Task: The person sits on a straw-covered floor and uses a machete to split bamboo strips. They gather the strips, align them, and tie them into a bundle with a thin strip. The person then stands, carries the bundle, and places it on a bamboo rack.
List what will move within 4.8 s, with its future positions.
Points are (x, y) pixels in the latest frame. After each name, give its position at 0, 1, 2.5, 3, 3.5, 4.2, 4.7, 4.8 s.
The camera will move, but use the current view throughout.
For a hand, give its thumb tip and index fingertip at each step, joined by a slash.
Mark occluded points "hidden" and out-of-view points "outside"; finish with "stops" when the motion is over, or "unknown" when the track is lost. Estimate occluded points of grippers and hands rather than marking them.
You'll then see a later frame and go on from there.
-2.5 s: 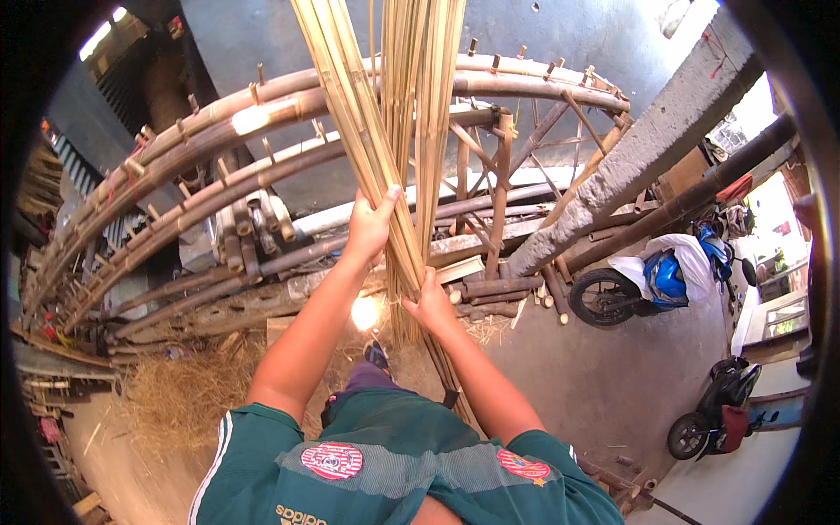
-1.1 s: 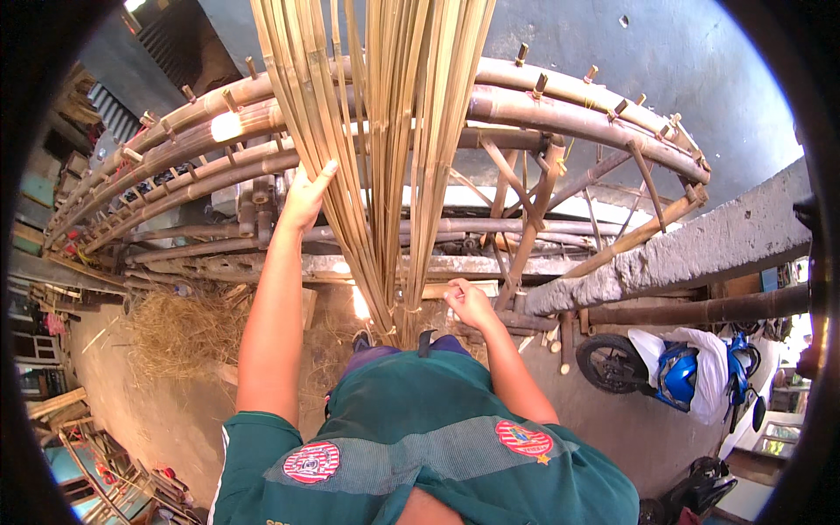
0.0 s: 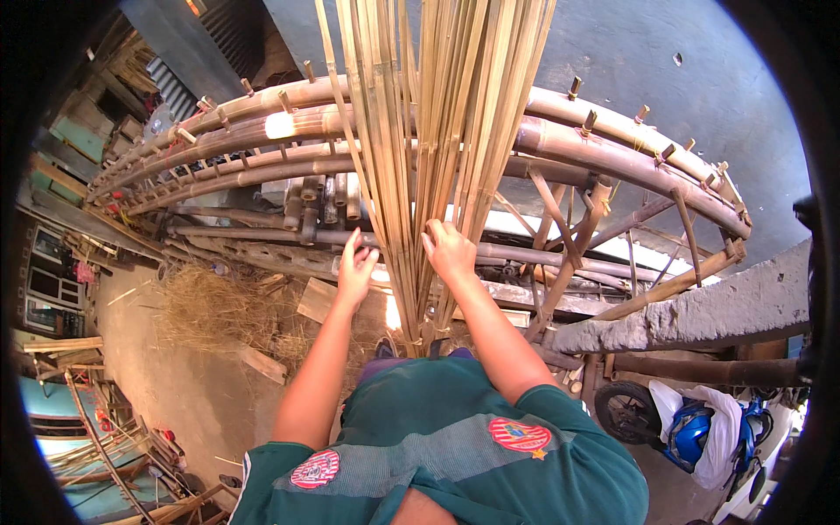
left hand: (375, 253)/(356, 232) (330, 393)/(333, 394) (320, 390)/(322, 391) (330, 400)/(331, 401) (333, 399)/(334, 400) (323, 395)/(325, 398) (325, 385)/(326, 388) (324, 380)/(326, 383)
right hand: (424, 236)/(431, 225) (433, 239)/(436, 229) (491, 258)/(490, 262) (466, 271)/(467, 271) (409, 269)/(413, 267) (408, 264)/(416, 268) (430, 155)/(434, 143) (431, 129)/(433, 111)

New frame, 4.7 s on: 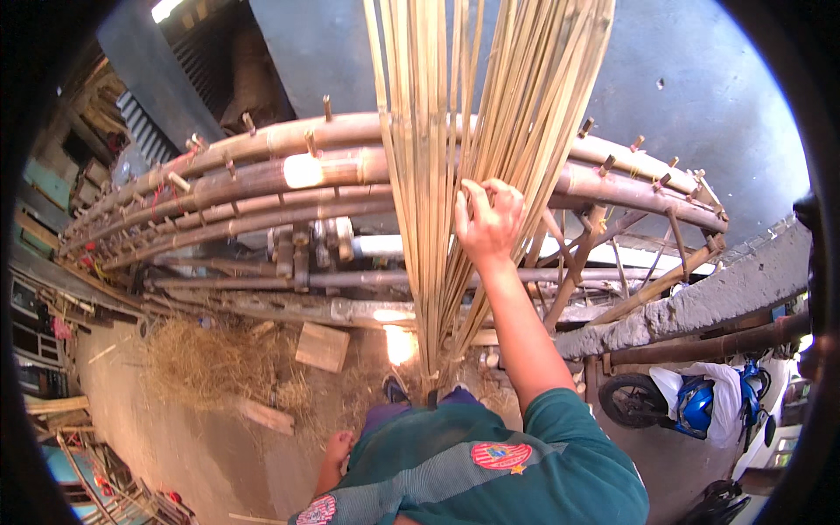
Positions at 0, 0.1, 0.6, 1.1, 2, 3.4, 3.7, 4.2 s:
left hand: (350, 433)/(351, 435) (348, 428)/(350, 430) (335, 403)/(337, 406) (339, 393)/(340, 396) (334, 388)/(336, 390) (348, 402)/(350, 404) (346, 398)/(346, 402) (345, 384)/(342, 390)
right hand: (464, 201)/(469, 189) (466, 175)/(470, 157) (519, 87)/(521, 85) (491, 72)/(489, 57) (505, 97)/(499, 101) (484, 19)/(496, 20) (423, 85)/(438, 87) (616, 3)/(622, 16)

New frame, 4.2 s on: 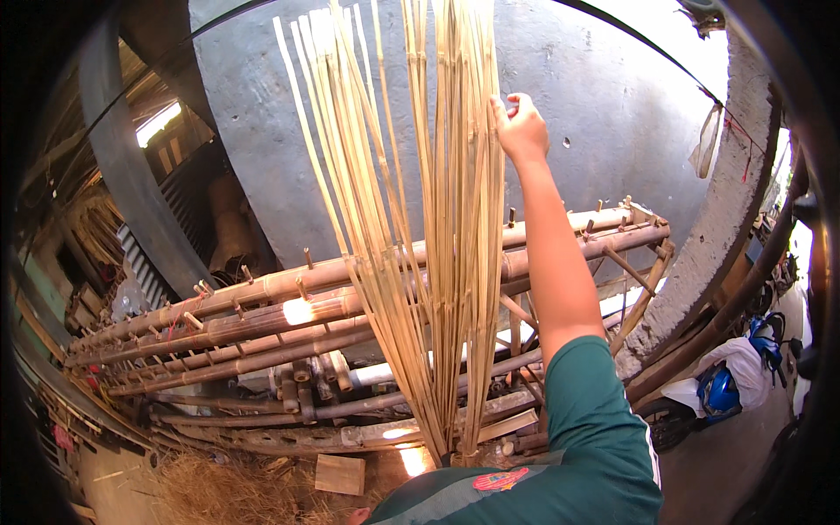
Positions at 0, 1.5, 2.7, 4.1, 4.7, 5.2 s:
bundle of long bamboo strips: (394, 256) (451, 350) (448, 240) (409, 261) (351, 377) outside
left hand: (368, 500)/(367, 506) (415, 355)/(397, 352) (443, 356)/(417, 337) (423, 327)/(401, 319) (440, 389)/(418, 393) (463, 494)/(448, 488)
right hand: (495, 103)/(504, 110) (452, 323)/(469, 312) (446, 354)/(450, 324) (418, 319)/(412, 321) (368, 412)/(357, 401) outside

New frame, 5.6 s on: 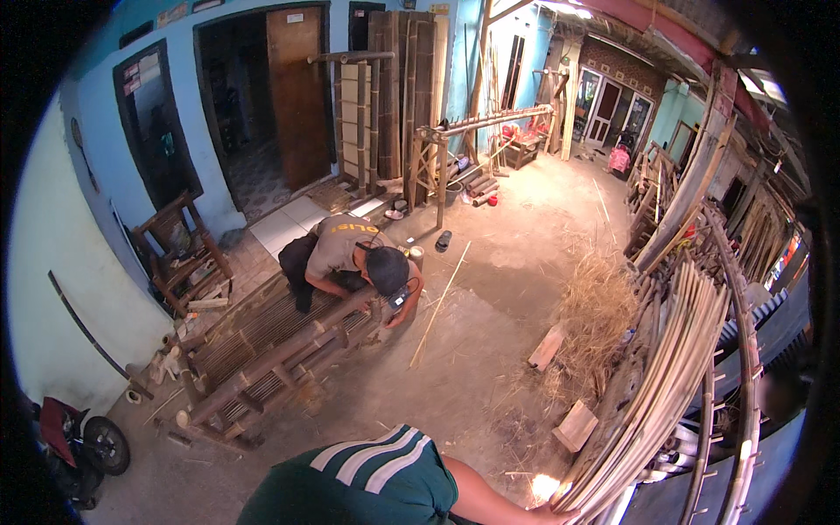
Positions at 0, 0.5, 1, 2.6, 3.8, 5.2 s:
bundle of long bamboo strips: (650, 413) (631, 437) (632, 432) (583, 225) (583, 163) (598, 145)
left hand: (577, 511)/(552, 508) (577, 524)/(551, 506) (582, 517)/(559, 491) (452, 277)/(448, 281) (507, 192)/(505, 197) (546, 153)/(544, 156)
right hand: (539, 479)/(514, 478) outside outside/(526, 522) (591, 262)/(579, 264) (590, 178)/(582, 179) (600, 151)/(595, 151)

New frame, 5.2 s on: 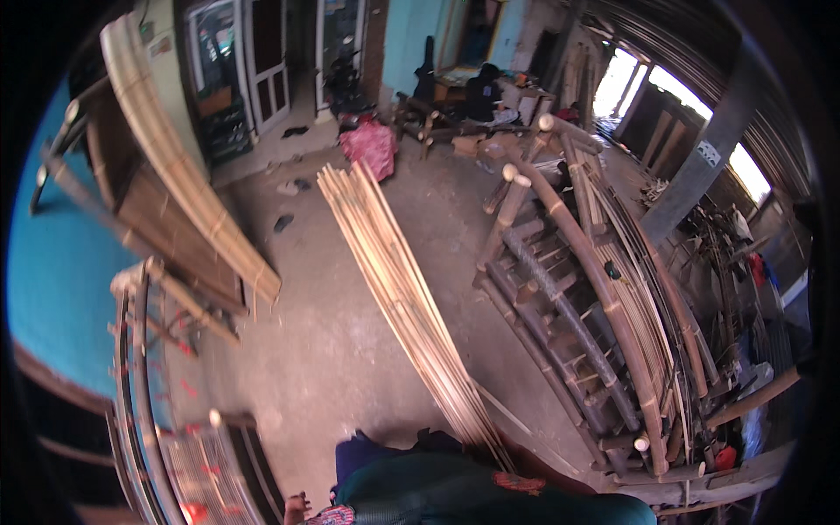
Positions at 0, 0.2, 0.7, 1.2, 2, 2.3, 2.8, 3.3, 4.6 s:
bundle of long bamboo strips: (413, 322) (406, 276) (440, 176) (462, 142) (537, 144) (559, 155) (591, 165) (635, 182) (680, 192)
left hand: (301, 484)/(307, 492) (266, 364)/(268, 369) (318, 281)/(319, 288) (344, 199)/(343, 205) (437, 158)/(436, 163) (453, 148)/(454, 151) (538, 149)/(536, 152) (556, 167)/(551, 170) (616, 182)/(613, 184)
right hand: (489, 417)/(466, 429) (472, 374)/(449, 383) (460, 247)/(443, 254) (459, 186)/(454, 191) (520, 167)/(508, 169) (540, 171)/(529, 172) (573, 168)/(560, 166) (618, 182)/(606, 179) (666, 189)/(660, 185)

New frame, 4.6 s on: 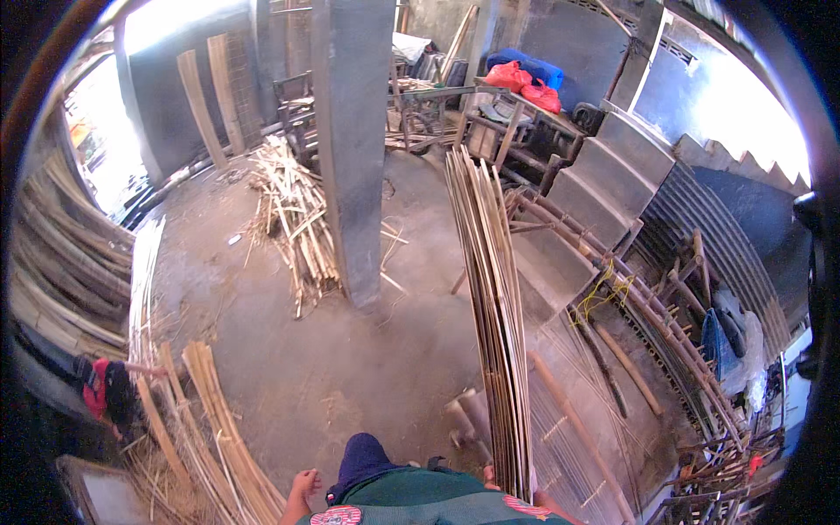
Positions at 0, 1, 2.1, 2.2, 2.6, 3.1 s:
bundle of long bamboo strips: (499, 322) (519, 181) (558, 146) (562, 146) (566, 152) (555, 154)
left hand: (316, 469)/(318, 473) (377, 284)/(374, 289) (424, 188)/(420, 195) (432, 191)/(428, 198) (449, 202)/(443, 208) (469, 183)/(467, 188)
right hand: (518, 456)/(489, 475) (513, 231)/(500, 238) (522, 176)/(514, 178) (525, 177)/(518, 179) (535, 176)/(528, 179) (533, 170)/(527, 173)

